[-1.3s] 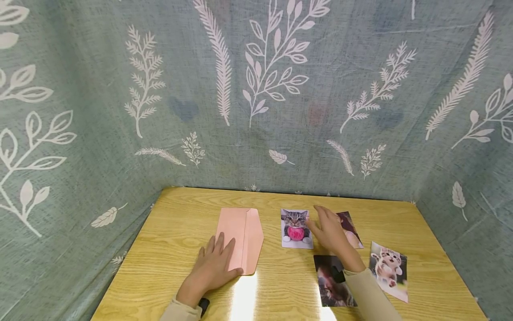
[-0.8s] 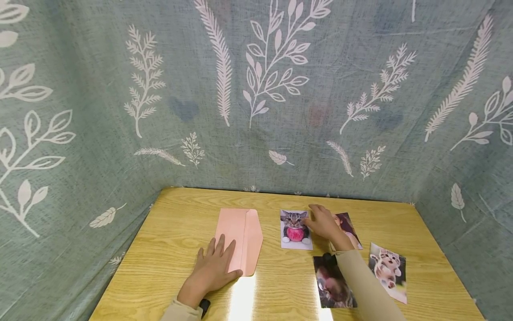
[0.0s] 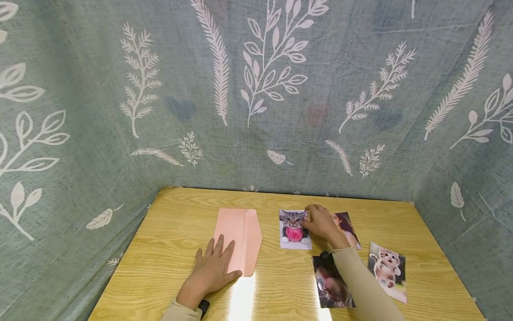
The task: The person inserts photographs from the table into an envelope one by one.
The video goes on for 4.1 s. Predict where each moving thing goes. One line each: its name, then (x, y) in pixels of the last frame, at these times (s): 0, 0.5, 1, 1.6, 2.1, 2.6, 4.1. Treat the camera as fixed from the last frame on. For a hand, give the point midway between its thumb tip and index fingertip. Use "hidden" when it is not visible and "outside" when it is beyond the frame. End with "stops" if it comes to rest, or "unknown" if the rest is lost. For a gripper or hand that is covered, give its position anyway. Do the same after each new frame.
photo of tabby cat with pink rose: (295, 229) (295, 229) (295, 226) (286, 225) (274, 227) (265, 229) (250, 237)
right hand: (298, 216) (302, 212) (305, 210) (298, 208) (285, 209) (274, 212) (257, 220)

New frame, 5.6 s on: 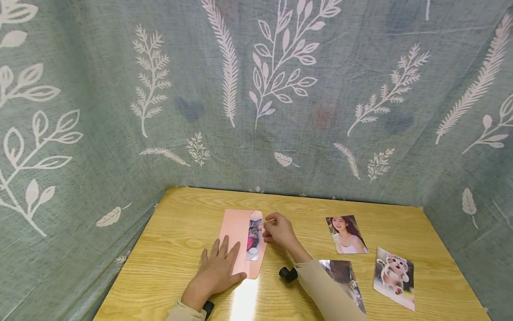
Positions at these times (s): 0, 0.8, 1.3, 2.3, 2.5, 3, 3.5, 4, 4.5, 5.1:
right hand: (258, 223) (255, 227) (250, 227) (247, 227) (247, 228) (262, 226) (287, 230) (316, 239) (340, 250) (342, 267)

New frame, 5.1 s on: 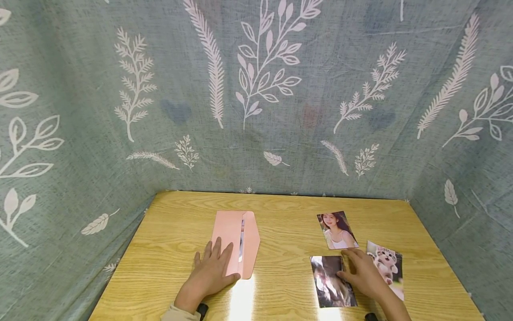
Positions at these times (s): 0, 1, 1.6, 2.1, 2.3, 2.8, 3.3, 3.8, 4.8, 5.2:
dark glossy photo: (333, 281) (332, 279) (331, 276) (322, 267) (320, 262) (305, 251) (288, 240) (277, 234) (259, 231) (256, 233)
right hand: (333, 263) (334, 265) (335, 257) (334, 250) (332, 247) (319, 236) (302, 225) (289, 220) (270, 217) (264, 219)

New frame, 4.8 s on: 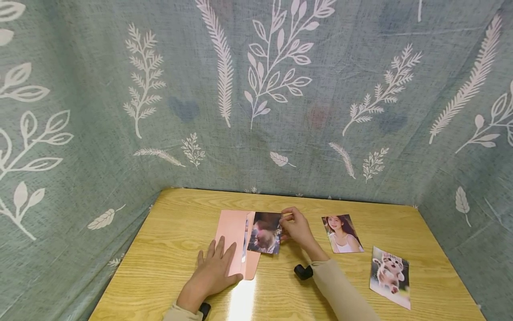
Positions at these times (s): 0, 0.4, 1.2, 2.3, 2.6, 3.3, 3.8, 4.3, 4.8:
dark glossy photo: (265, 233) (262, 235) (255, 238) (251, 239) (251, 239) (251, 239) (250, 240) stops
right hand: (275, 218) (269, 219) (259, 222) (250, 223) (253, 223) (254, 227) (249, 228) (246, 229) (244, 229)

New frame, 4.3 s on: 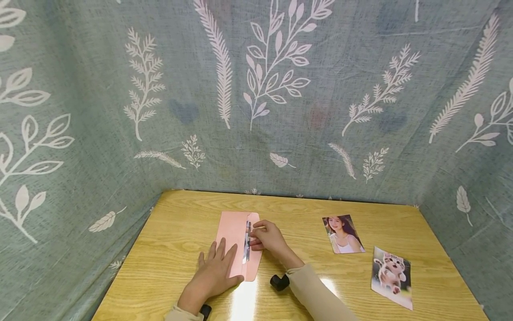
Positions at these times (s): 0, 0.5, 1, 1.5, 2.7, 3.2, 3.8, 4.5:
right hand: (246, 230) (244, 230) (244, 231) (257, 229) (333, 234) (369, 242) (395, 255) (401, 266)

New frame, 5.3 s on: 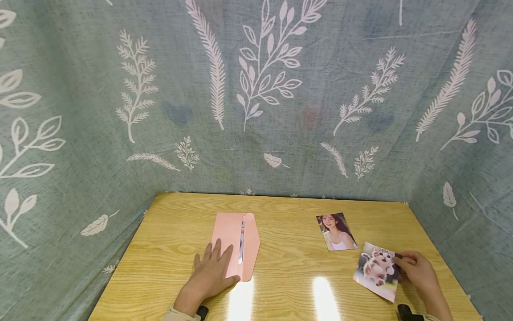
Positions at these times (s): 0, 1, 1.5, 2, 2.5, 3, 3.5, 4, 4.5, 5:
photo of white kitten: (378, 271) (340, 248) (314, 236) (289, 231) (272, 229) (262, 233) (257, 236) (253, 238) (250, 238) (248, 239)
right hand: (393, 257) (353, 230) (325, 220) (299, 214) (280, 213) (270, 216) (263, 219) (257, 221) (254, 221) (252, 222)

